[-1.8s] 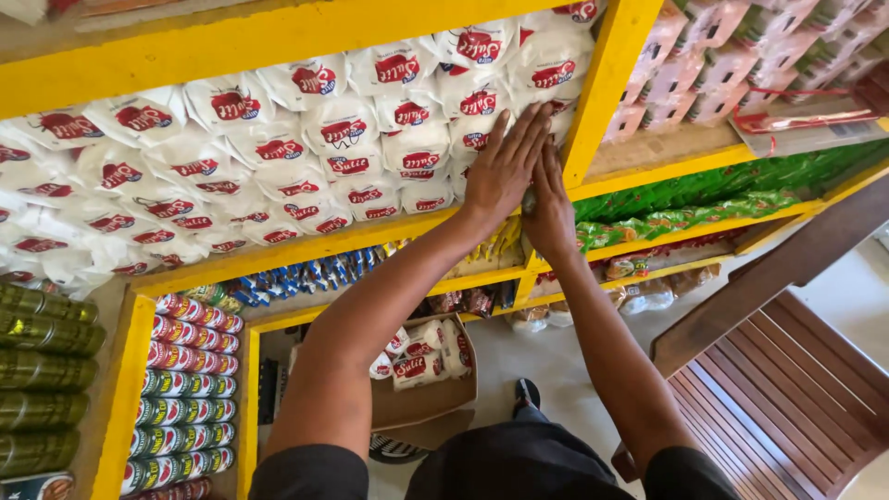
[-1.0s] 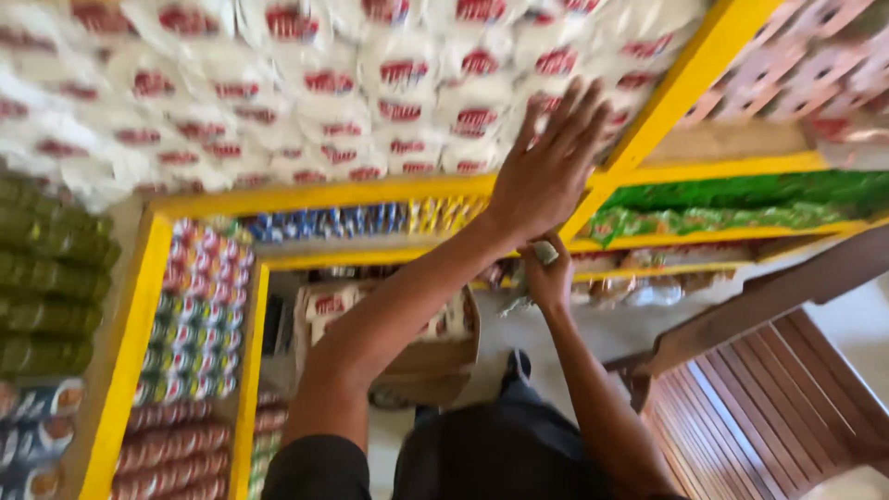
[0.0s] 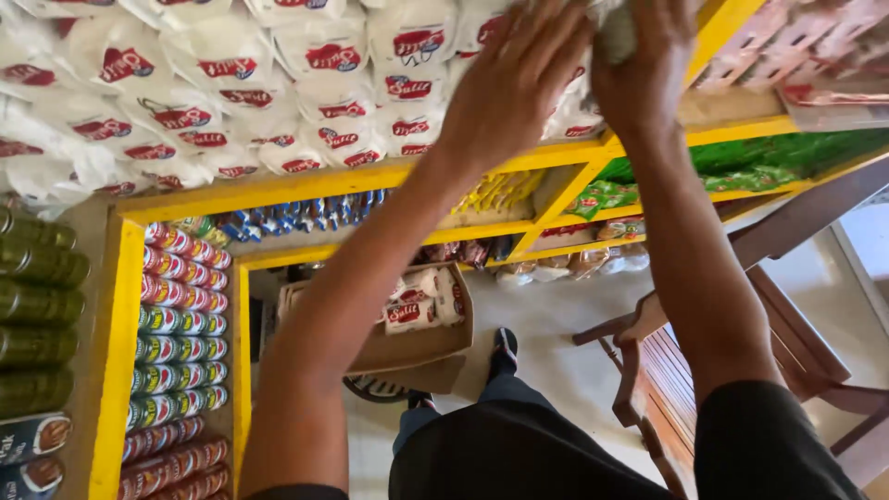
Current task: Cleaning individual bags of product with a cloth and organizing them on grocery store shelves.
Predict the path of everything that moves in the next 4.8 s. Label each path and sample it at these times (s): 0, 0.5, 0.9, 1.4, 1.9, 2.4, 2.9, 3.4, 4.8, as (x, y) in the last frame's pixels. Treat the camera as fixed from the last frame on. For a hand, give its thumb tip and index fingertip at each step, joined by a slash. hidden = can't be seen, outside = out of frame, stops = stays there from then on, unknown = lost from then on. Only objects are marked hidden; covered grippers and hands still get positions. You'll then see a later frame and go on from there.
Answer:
gray-green cleaning cloth: (615, 33) (610, 35) (606, 37) (574, 24) (576, 94) (571, 120) (544, 116) (527, 98) (427, 346)
left hand: (562, 77)/(584, 21) (535, 28)/outside (553, 14)/outside (563, 64)/outside (556, 63)/(569, 38) (565, 62)/(569, 55) (535, 63)/(544, 60) (507, 50)/outside (428, 332)/(429, 332)
right hand: (612, 37)/outside outside (599, 17)/outside outside outside outside outside outside (453, 316)/(453, 299)

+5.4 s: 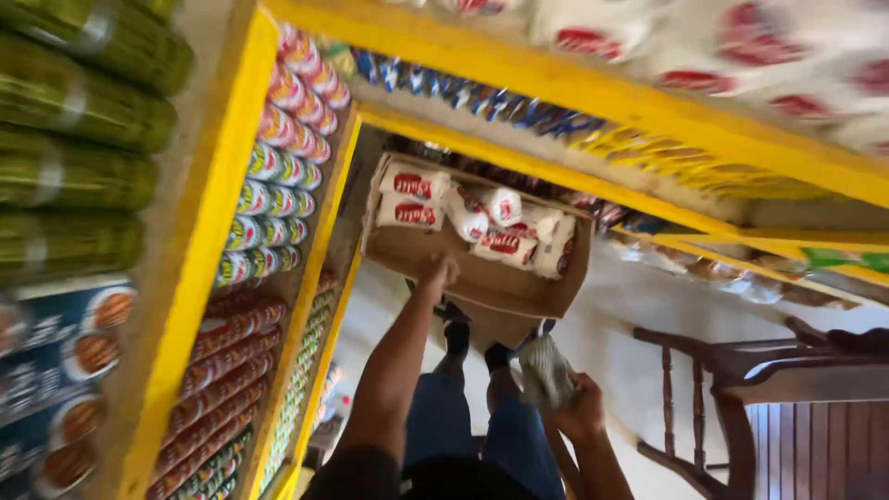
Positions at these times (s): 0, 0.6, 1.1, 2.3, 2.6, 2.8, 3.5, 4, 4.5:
gray-green cleaning cloth: (546, 372) (542, 379) (576, 370) (660, 324) (671, 370) (689, 326) (681, 404) (580, 396) outside
white Sulit bag with red logo: (465, 215) (462, 244) (546, 340) (585, 364) (587, 351) (575, 356) (591, 311) (560, 265) outside
left hand: (449, 252)/(451, 257) (458, 264)/(467, 255) (532, 413)/(526, 320) (547, 413)/(566, 331) (548, 418)/(556, 332) (542, 429)/(549, 334) (596, 397)/(586, 323) (576, 321)/(535, 268) outside
right hand: (572, 376)/(558, 365) (555, 391)/(555, 360) (581, 405)/(569, 365) (665, 337)/(652, 340) (656, 418)/(637, 386) (691, 372)/(693, 322) (687, 424)/(687, 391) (598, 410)/(613, 362) (817, 469)/outside

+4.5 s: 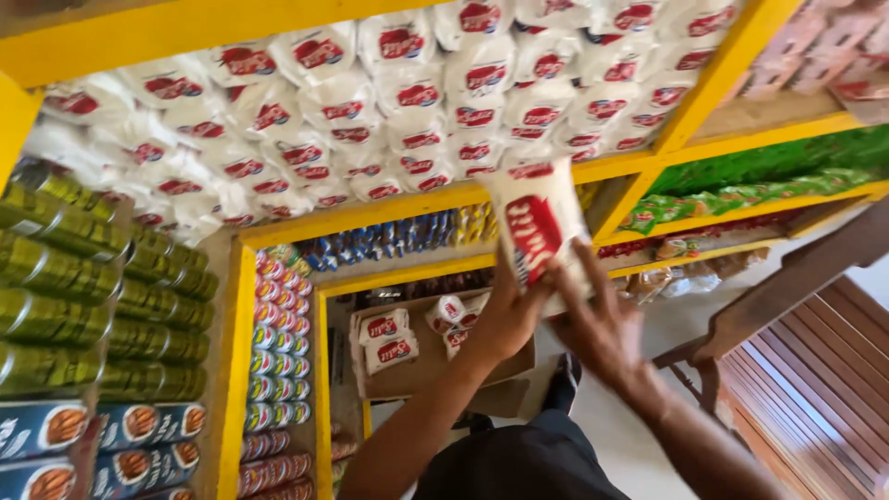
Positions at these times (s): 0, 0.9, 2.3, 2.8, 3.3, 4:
gray-green cleaning cloth: (567, 289) (733, 167) (628, 129) (710, 99) (680, 86) (644, 70)
white Sulit bag with red logo: (538, 233) (645, 81) (642, 22) (642, 2) (645, 14) (652, 10)
left hand: (559, 277)/(531, 222) (584, 100)/(583, 79) (585, 98)/(617, 71) (584, 104)/(614, 56) (587, 107)/(618, 52) (530, 97)/(536, 32)
right hand: (559, 297)/(556, 260) (645, 128)/(687, 116) (638, 106)/(640, 82) (646, 35)/outside (677, 77)/(653, 28) (557, 32)/outside

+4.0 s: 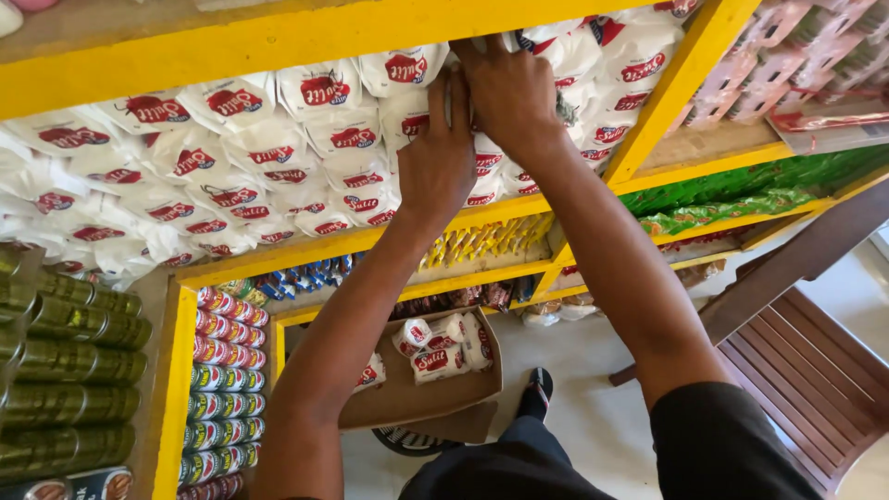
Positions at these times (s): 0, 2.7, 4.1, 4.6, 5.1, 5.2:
gray-green cleaning cloth: (563, 106) (514, 430) (418, 344) (380, 430) (371, 432) (379, 381)
white Sulit bag with red logo: (368, 372) (376, 369) (403, 404) (397, 392) (399, 391) (408, 395)
left hand: (457, 134)/(451, 74) (363, 384)/(358, 364) (383, 411)/(391, 411) (361, 386)/(380, 386) (359, 381)/(375, 388) (366, 381)/(389, 397)
right hand: (474, 72)/(465, 35) (535, 442)/(518, 423) (439, 353)/(408, 332) (421, 447)/(379, 444) (394, 445)/(367, 432) (404, 409)/(375, 401)

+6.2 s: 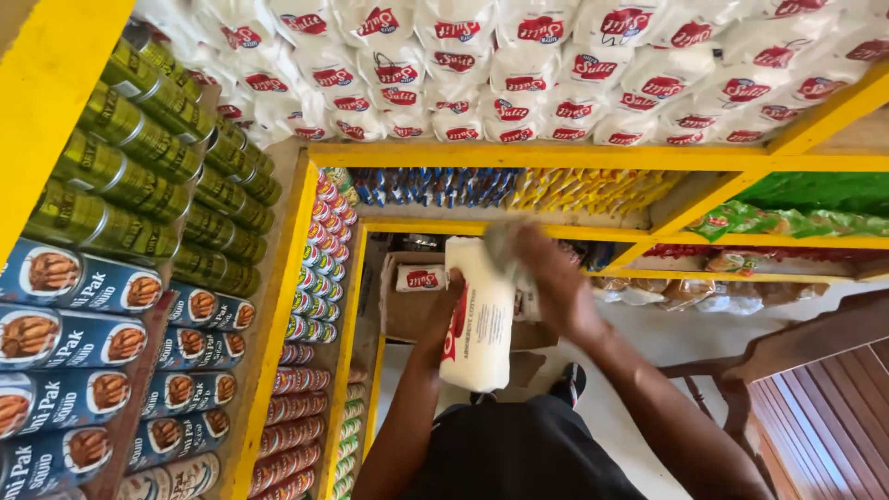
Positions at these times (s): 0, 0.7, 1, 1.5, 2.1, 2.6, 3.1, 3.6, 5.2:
gray-green cleaning cloth: (504, 244) (478, 315) (542, 242) (530, 266) (503, 307) (499, 240) (477, 312) (480, 302) (481, 290)
white Sulit bag with red logo: (478, 312) (471, 285) (490, 283) (481, 283) (498, 283) (500, 315) (469, 266) (470, 279) (445, 259)
left hand: (471, 254)/(484, 277) (450, 255)/(478, 269) (453, 272)/(478, 272) (448, 262)/(475, 263) (465, 272)/(491, 272) (482, 294)/(499, 311) (445, 257)/(469, 268) (441, 270)/(466, 269) (438, 237)/(465, 241)
right hand: (538, 257)/(512, 230) (514, 324)/(488, 304) (565, 241)/(558, 220) (560, 256)/(545, 246) (499, 356)/(482, 316) (511, 255)/(507, 231) (499, 332)/(472, 318) (501, 327)/(477, 305) (507, 310)/(485, 297)

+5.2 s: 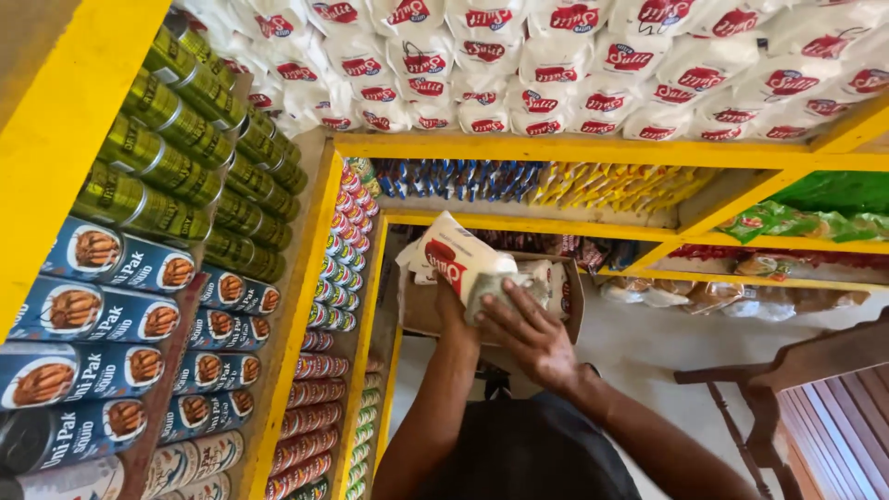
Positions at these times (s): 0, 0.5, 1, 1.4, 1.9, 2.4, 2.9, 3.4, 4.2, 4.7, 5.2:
gray-green cleaning cloth: (497, 296) (553, 269) (512, 253) (560, 238) (545, 250) (529, 275) (558, 282) (485, 324) (539, 265) (527, 242) (491, 336)
white Sulit bag with red logo: (461, 264) (458, 263) (507, 312) (508, 307) (507, 301) (493, 295) (482, 299) (489, 305) (491, 307) (490, 307) (451, 282)
left hand: (455, 242)/(482, 246) (432, 252)/(450, 265) (489, 292)/(497, 306) (487, 294)/(496, 319) (488, 297)/(490, 294) (475, 299)/(477, 289) (459, 281)/(467, 302) (464, 289)/(492, 299) (465, 284)/(495, 297) (465, 284)/(493, 301) (447, 279)/(469, 280)
right hand: (523, 317)/(500, 303) (556, 294)/(541, 276) (539, 267)/(514, 246) (573, 260)/(557, 233) (539, 280)/(550, 245) (544, 306)/(515, 281) (569, 289)/(571, 262) (496, 355)/(479, 323) (554, 283)/(544, 244) (539, 262)/(536, 223) (517, 355)/(488, 338)

